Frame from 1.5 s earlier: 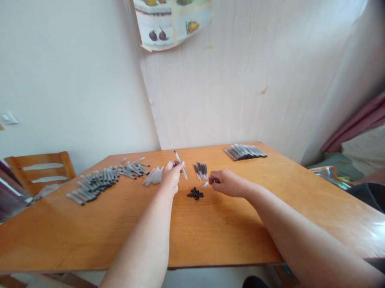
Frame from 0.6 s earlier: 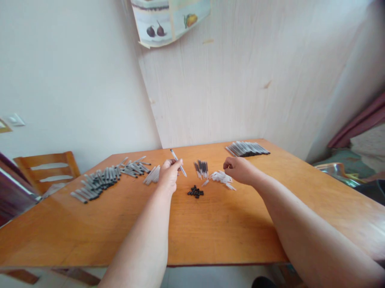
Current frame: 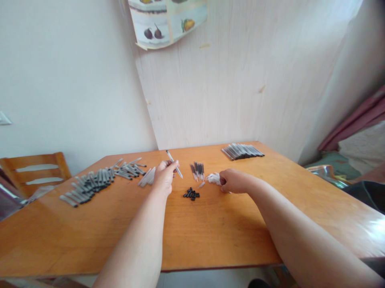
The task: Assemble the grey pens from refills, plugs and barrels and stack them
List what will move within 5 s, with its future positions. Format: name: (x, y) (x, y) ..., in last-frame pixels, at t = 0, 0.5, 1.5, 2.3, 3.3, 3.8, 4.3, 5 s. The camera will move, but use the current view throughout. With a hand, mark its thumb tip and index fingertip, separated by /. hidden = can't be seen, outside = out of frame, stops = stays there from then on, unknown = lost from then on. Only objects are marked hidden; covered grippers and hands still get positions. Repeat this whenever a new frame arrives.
grey pen: (174, 164) (176, 163) (185, 164) (187, 164) (185, 162) (186, 159) (195, 167) (200, 170)
translucent pen cap: (220, 182) (205, 171) (200, 170) (200, 168) (199, 167) hidden hidden hidden
left hand: (179, 161)/(174, 164) (179, 160)/(175, 163) (187, 161)/(183, 163) (190, 162)/(186, 164) (187, 160)/(184, 161) (191, 164)/(190, 159) (192, 171)/(197, 166) (191, 172)/(195, 163)
right hand: (227, 189)/(224, 188) (209, 173)/(211, 170) (203, 172)/(205, 172) (203, 168)/(207, 169) (206, 167)/(206, 168) (210, 164)/(211, 167) (206, 169)/(208, 173) (206, 171)/(208, 175)

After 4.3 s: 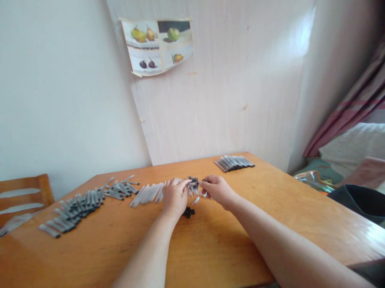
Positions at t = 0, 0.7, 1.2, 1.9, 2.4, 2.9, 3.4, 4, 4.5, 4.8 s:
grey pen: (189, 182) (194, 185) (215, 166) (223, 164) (221, 165) (220, 166) stops
left hand: (186, 187)/(191, 181) (186, 188)/(190, 178) (171, 185)/(171, 178) (172, 186)/(172, 181) (172, 187)/(173, 182) (172, 186)/(173, 182) (172, 186)/(173, 182) (170, 185)/(171, 181) (161, 189)/(160, 189) (163, 194)/(163, 194)
right hand: (200, 184)/(202, 188) (201, 186)/(203, 190) (220, 170)/(222, 174) (229, 166)/(230, 169) (229, 167)/(229, 170) (229, 170)/(230, 171) (227, 170)/(229, 173) (225, 167)/(226, 169) (223, 167)/(223, 169) (222, 167)/(223, 169)

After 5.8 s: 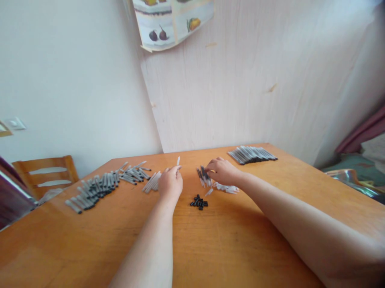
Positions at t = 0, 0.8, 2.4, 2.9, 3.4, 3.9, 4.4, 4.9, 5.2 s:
grey pen barrel: (177, 166) (176, 166) (171, 167) (172, 167) (171, 166) (174, 169) (180, 172) (188, 170) (185, 167)
black ink refill: hidden (197, 180) (194, 183) (192, 168) (195, 158) (194, 160) (193, 165) hidden hidden
left hand: (177, 172)/(180, 167) (178, 172)/(180, 168) (175, 169)/(176, 167) (175, 169)/(175, 167) (176, 169)/(176, 166) (178, 170)/(179, 166) (188, 171)/(190, 167) (190, 172)/(192, 169) (187, 170)/(188, 168)
right hand: (209, 173)/(206, 174) (203, 184)/(202, 182) (204, 184)/(207, 185) (206, 166)/(205, 165) (211, 154)/(209, 147) (210, 156)/(207, 150) (205, 158)/(206, 154) (205, 160)/(206, 160) (209, 177)/(205, 178)

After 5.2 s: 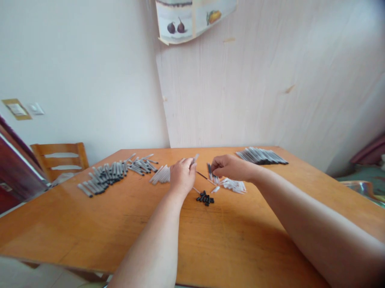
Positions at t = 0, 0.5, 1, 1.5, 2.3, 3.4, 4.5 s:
grey pen barrel: (193, 162) (190, 161) (190, 161) (193, 163) (200, 165) (201, 167) (203, 168)
small black end plug: hidden hidden (206, 192) (214, 163) (214, 151) (209, 158) hidden
left hand: (195, 165)/(196, 163) (192, 164)/(193, 161) (193, 164)/(193, 162) (196, 165)/(198, 163) (204, 168)/(208, 163) (204, 170)/(208, 166) (205, 171)/(210, 167)
right hand: (218, 174)/(213, 174) (217, 192)/(214, 193) (212, 196)/(211, 197) (216, 163)/(213, 160) (215, 155)/(216, 153) (214, 162)/(210, 160) (210, 159)/(219, 167)

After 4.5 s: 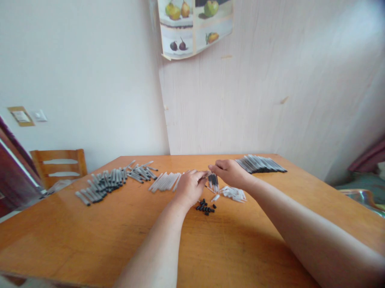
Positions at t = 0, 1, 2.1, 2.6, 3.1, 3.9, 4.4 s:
grey pen barrel: (203, 176) (204, 176) (194, 169) (193, 170) (193, 167) stops
left hand: (206, 179)/(210, 176) (206, 179)/(210, 174) (197, 167)/(195, 167) (182, 163)/(181, 164) (179, 163)/(178, 162) (180, 162)/(178, 161) (194, 165)/(193, 163)
right hand: (210, 167)/(219, 176) (212, 166)/(219, 174) (202, 182)/(205, 184) (204, 179)/(206, 178) (205, 174)/(206, 173) (207, 170)/(209, 177) (206, 169)/(208, 177)

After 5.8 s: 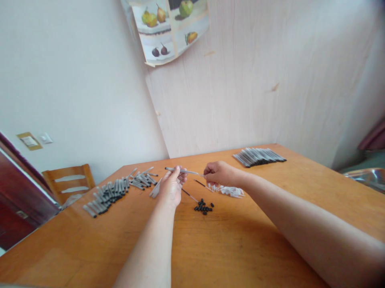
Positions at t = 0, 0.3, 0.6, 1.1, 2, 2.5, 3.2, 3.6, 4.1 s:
grey pen barrel: (182, 170) (183, 171) (186, 171) (187, 171) (187, 171) (186, 169) (196, 176) (205, 169) (252, 154)
left hand: (180, 167)/(180, 169) (182, 167)/(181, 168) (185, 168)/(183, 169) (188, 168)/(185, 170) (188, 167)/(186, 169) (190, 169)/(189, 168) (196, 179)/(199, 176) (194, 178)/(191, 171) (190, 176)/(188, 171)
right hand: (207, 178)/(206, 178) (206, 178)/(206, 178) (205, 177)/(204, 178) (205, 175)/(204, 177) (204, 175)/(204, 178) (206, 169)/(207, 172) (210, 173)/(210, 175) (218, 168)/(220, 170) (254, 154)/(255, 157)

